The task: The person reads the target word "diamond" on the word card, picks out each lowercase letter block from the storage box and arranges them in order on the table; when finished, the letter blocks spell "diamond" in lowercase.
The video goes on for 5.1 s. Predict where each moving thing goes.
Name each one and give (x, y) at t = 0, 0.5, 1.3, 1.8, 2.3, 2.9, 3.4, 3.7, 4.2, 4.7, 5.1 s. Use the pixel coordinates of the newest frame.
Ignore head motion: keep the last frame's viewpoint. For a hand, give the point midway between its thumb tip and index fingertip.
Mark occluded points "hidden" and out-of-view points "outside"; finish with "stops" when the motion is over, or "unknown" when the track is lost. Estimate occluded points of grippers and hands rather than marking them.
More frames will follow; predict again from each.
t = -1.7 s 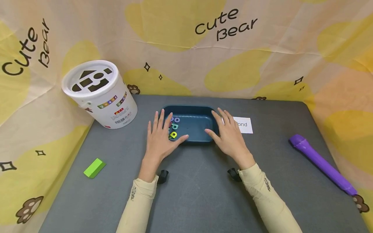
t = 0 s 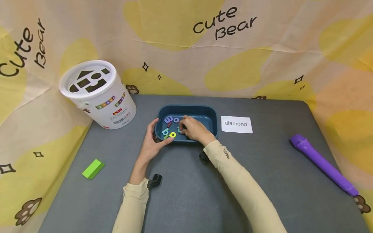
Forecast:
teal letter d: (180, 129) (197, 122) (224, 139) (222, 143) stops
red letter i: (170, 125) (170, 125) (170, 125) (170, 125) (170, 125) (170, 125) (173, 127) (177, 129) (187, 124) (213, 125) (231, 134)
right hand: (178, 131) (193, 122) (222, 141) (220, 136) (188, 128) (168, 127) (171, 131) (174, 131) (184, 127) (210, 126) (228, 134)

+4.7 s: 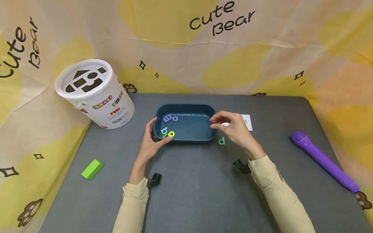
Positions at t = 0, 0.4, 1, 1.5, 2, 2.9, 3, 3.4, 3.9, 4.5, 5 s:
red letter i: (212, 123) (230, 132) (228, 139) stops
yellow letter a: (171, 134) (171, 134) (171, 134) (171, 134) (171, 134) (171, 134) (171, 134) (172, 133) (185, 126) (222, 124) (235, 136)
right hand: (208, 125) (227, 133) (225, 140) (223, 131) (189, 126) (168, 134) (168, 134) (169, 135) (180, 125) (217, 123) (234, 136)

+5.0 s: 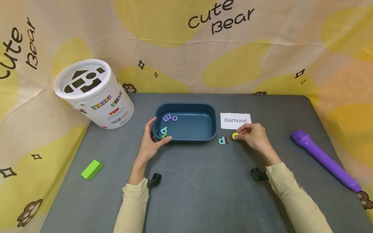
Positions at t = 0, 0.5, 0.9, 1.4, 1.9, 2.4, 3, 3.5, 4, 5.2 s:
purple letter m: (167, 118) (167, 118) (167, 118) (167, 118) (167, 118) (166, 120) (174, 127) (180, 120) (221, 115) (243, 139)
right hand: (234, 136) (233, 139) (229, 135) (184, 126) (164, 123) (163, 123) (168, 126) (175, 120) (214, 114) (239, 139)

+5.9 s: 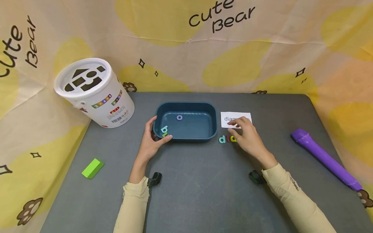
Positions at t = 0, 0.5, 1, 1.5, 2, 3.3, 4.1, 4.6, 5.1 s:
lavender letter o: (180, 117) (180, 117) (180, 117) (179, 118) (185, 125) (254, 136) (253, 138) stops
right hand: (226, 128) (189, 129) (178, 123) (174, 120) (180, 125) (251, 137) (232, 125) (182, 129) (166, 134)

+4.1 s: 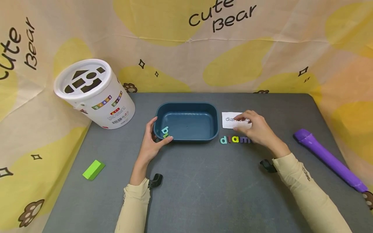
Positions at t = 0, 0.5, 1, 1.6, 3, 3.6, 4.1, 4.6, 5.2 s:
green letter n: (166, 136) (166, 136) (166, 136) (172, 135) (258, 126) (263, 140) stops
right hand: (233, 125) (182, 130) (167, 135) (170, 136) (254, 127) (261, 138) (237, 124) (188, 130) (168, 131)

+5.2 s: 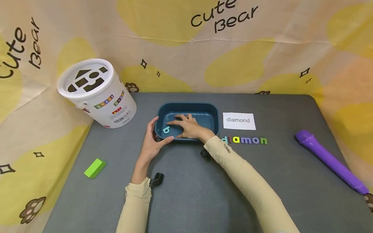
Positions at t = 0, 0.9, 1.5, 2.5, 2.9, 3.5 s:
teal letter d: (166, 129) (174, 130) (206, 122) (270, 133) (272, 141) (271, 140)
right hand: (169, 131) (172, 131) (202, 124) (270, 134) (272, 141) (273, 144)

